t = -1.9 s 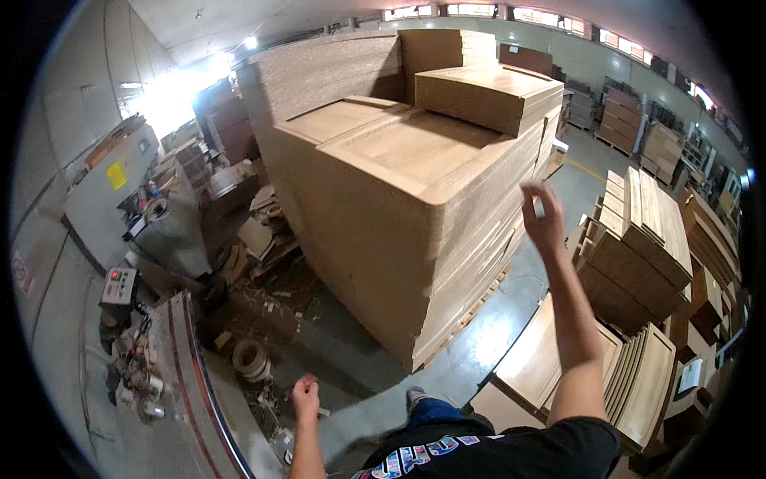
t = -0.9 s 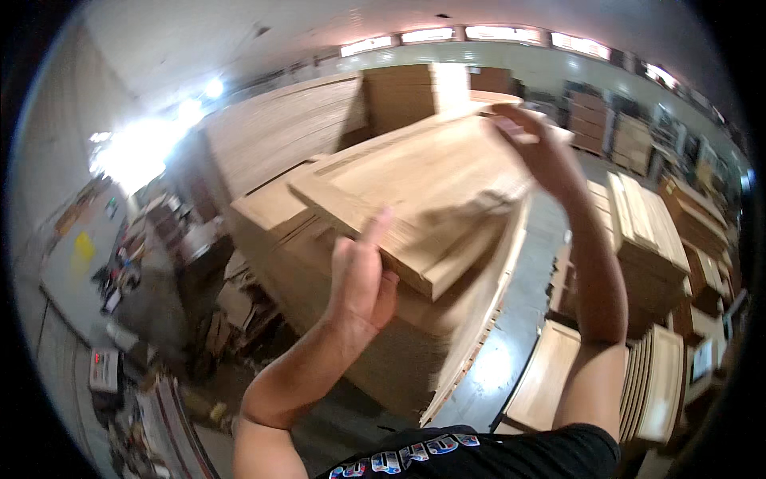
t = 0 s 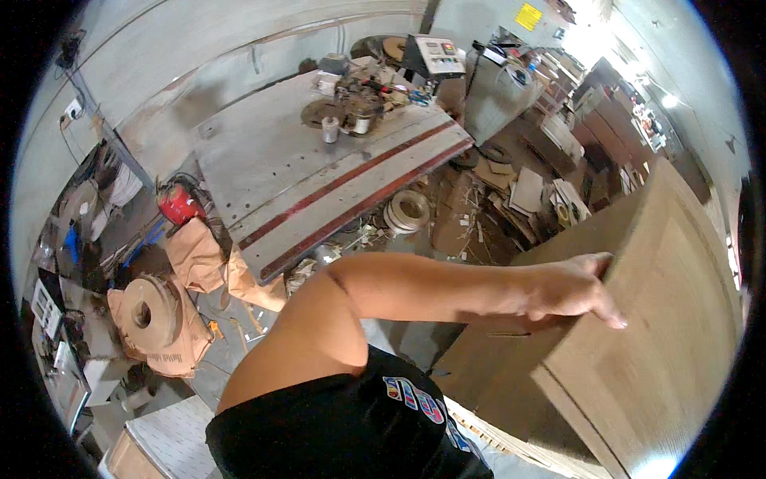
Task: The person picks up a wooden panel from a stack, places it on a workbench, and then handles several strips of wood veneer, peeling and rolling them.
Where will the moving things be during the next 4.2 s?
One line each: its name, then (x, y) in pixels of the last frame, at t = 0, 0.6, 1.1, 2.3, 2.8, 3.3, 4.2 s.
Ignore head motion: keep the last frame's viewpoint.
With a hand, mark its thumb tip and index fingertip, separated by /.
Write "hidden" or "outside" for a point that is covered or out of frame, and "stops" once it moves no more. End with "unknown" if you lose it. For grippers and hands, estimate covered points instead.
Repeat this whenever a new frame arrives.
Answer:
framed wooden door panel: (656, 335) (458, 202) (415, 220) (417, 205) (422, 207) (424, 203) (415, 197)
left hand: (625, 325)/(633, 282) (336, 217)/(330, 216) (351, 206)/(328, 212) (381, 163)/(380, 144) (386, 164)/(390, 154) stops
right hand: (576, 381)/(591, 375) (611, 306)/(608, 301) (510, 306)/(496, 305) (472, 315)/(468, 318) (479, 318)/(477, 322) (484, 308)/(482, 313) (467, 299)/(471, 297)

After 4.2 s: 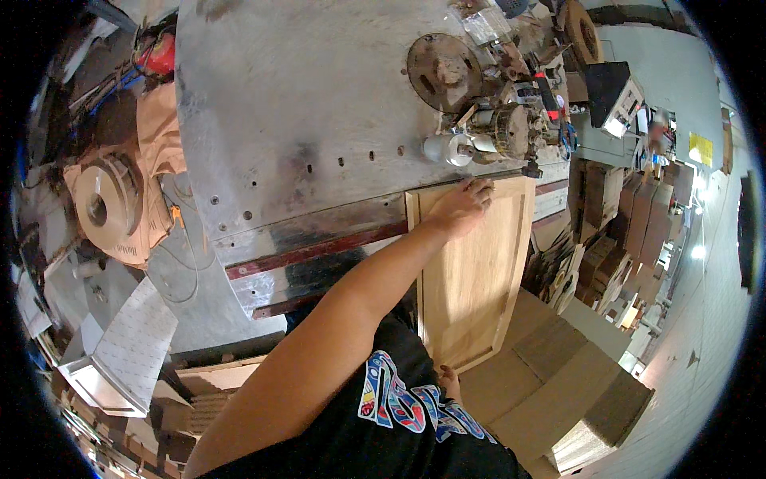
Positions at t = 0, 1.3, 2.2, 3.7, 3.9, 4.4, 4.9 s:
framed wooden door panel: (470, 271) (482, 261) (505, 254) (502, 249) (504, 257) (475, 262) (480, 275)
left hand: (477, 212)/(488, 197) (476, 212)/(492, 198) (484, 226)/(500, 208) (481, 223)/(495, 205) (481, 219)/(498, 203) (474, 206)/(500, 192) (455, 236)/(444, 212)
right hand: (438, 373)/(443, 364) (434, 358)/(430, 354) (594, 191)/(593, 189) (599, 137)/(608, 134) (554, 228)/(566, 220) (518, 292)/(506, 297) (521, 291)/(505, 289)

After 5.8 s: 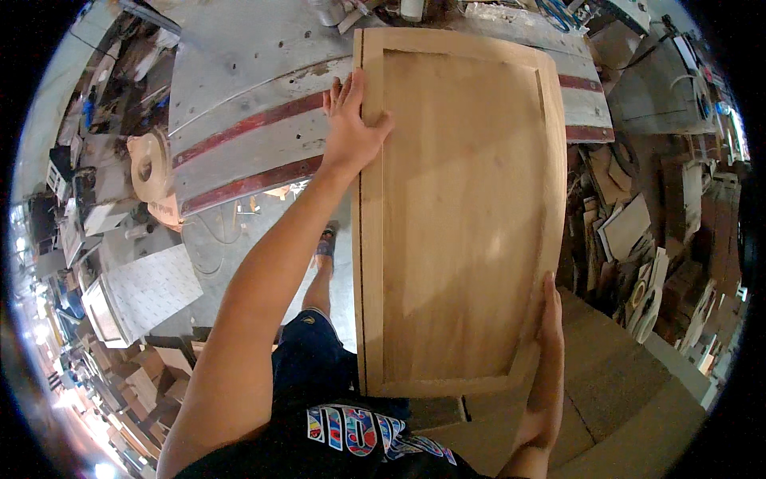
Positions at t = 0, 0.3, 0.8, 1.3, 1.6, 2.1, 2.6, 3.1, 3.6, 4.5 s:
framed wooden door panel: (461, 210) (433, 193) (381, 179) (327, 166) (311, 163) (290, 157) (262, 167) (277, 178) (294, 170) (315, 143)
left hand: (387, 113)/(356, 71) (354, 105)/(323, 67) (305, 48)/(298, 32) (281, 43)/(271, 25) (320, 37)/(313, 27) (238, 55)/(232, 51) (204, 81)/(199, 71) (226, 258)/(224, 245) (246, 233)/(251, 226) (264, 196)/(283, 199)
right hand: (554, 271)/(529, 275) (538, 261)/(518, 268) (498, 288)/(482, 290) (431, 301)/(421, 315) (402, 289)/(393, 311) (384, 285)/(377, 305) (369, 281)/(366, 304) (386, 233)/(375, 246) (431, 221)/(439, 231) (434, 268)/(440, 264)

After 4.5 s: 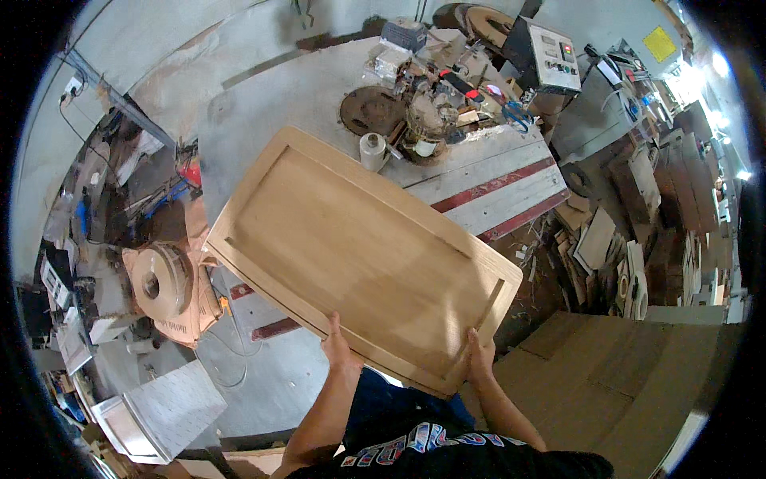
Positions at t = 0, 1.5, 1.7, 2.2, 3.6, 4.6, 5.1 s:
framed wooden door panel: (359, 261) (324, 269) (306, 263) (223, 351) (139, 464) (200, 362) (222, 339)
long wood veneer strip: hidden (397, 176) (397, 176) hidden outside (317, 445) (328, 421)
left hand: (332, 312)/(339, 310) (268, 320)/(256, 326) (255, 314)/(245, 317) (196, 384)/(197, 379) unknown
right hand: (471, 331)/(472, 327) (455, 286)/(460, 262) (417, 304)/(428, 287) (298, 391)/(320, 368) outside outside (368, 406)/(375, 393)

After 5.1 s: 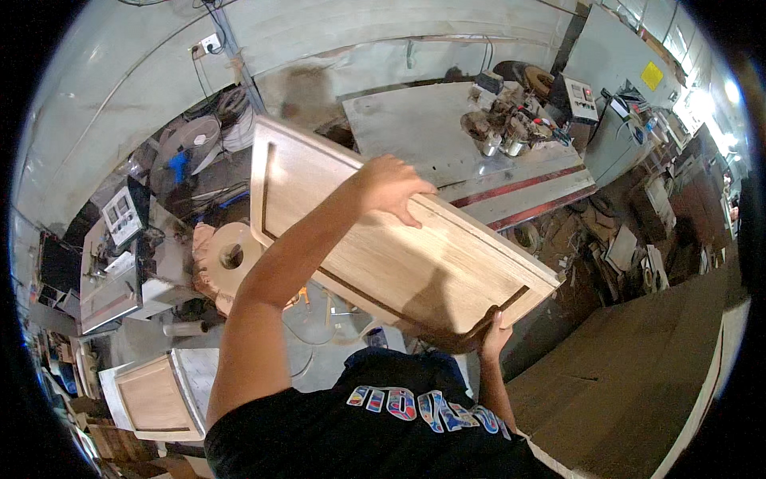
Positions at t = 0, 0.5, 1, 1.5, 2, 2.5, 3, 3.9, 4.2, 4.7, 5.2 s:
framed wooden door panel: (389, 245) (429, 233) (427, 214) (418, 198) (411, 196) (412, 201) (421, 203) (431, 214) (438, 221) (431, 216) (422, 180)
long wood veneer strip: (452, 346) (420, 315) (389, 285) (361, 257) (322, 265) (339, 306) (408, 302) (474, 377) (483, 355) (429, 314) (412, 273)
left hand: (412, 227)/(426, 194) (464, 215)/(473, 205) (488, 243)/(492, 236) (371, 270)/(370, 273) (367, 252)/(374, 253) (387, 297)/(400, 302) (415, 232)/(388, 232) (401, 225)/(382, 224) (429, 285)/(420, 284) (431, 283)/(425, 282) (405, 244)/(394, 242)
right hand: (497, 311)/(496, 308) (511, 297)/(494, 301) (509, 270)/(493, 273) (479, 264)/(499, 262) (432, 288)/(441, 277) (389, 291)/(390, 295) (401, 308)/(404, 315) (499, 416)/(504, 411) (497, 395)/(513, 380) (424, 320)/(432, 309) (418, 281)/(422, 282)

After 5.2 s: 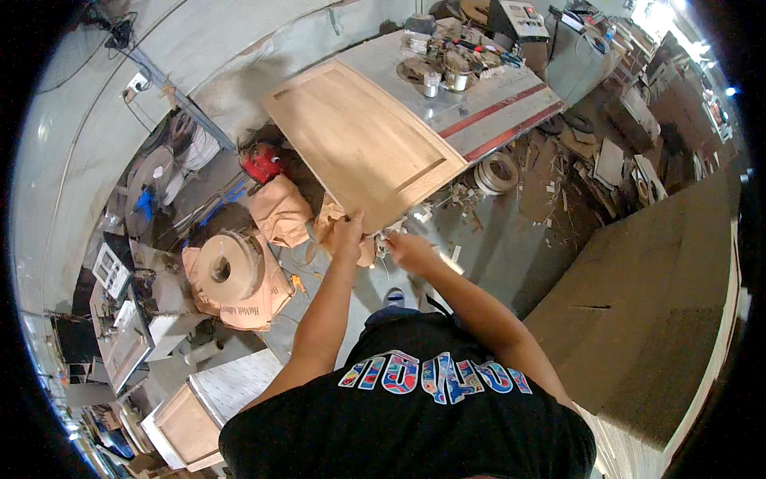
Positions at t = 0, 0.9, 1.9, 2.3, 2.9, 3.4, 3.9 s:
framed wooden door panel: (361, 141) (396, 137) (406, 144) (423, 148) (438, 142) (460, 126) (486, 92)
long wood veneer strip: (383, 237) (482, 226) (645, 227) (625, 219) (572, 263) (581, 266) (619, 194)
left hand: (365, 210)/(356, 211) (374, 211)/(356, 228) (371, 218)/(348, 230) (435, 219)/(417, 212) (474, 193)/(472, 188) (477, 190)/(472, 191) (568, 159)/(559, 169)
right hand: (386, 245)/(392, 244) (499, 238)/(499, 238) (673, 212)/(671, 209) (623, 224)/(619, 223) (578, 269)/(577, 267) (575, 273)/(575, 270) (625, 189)/(620, 191)

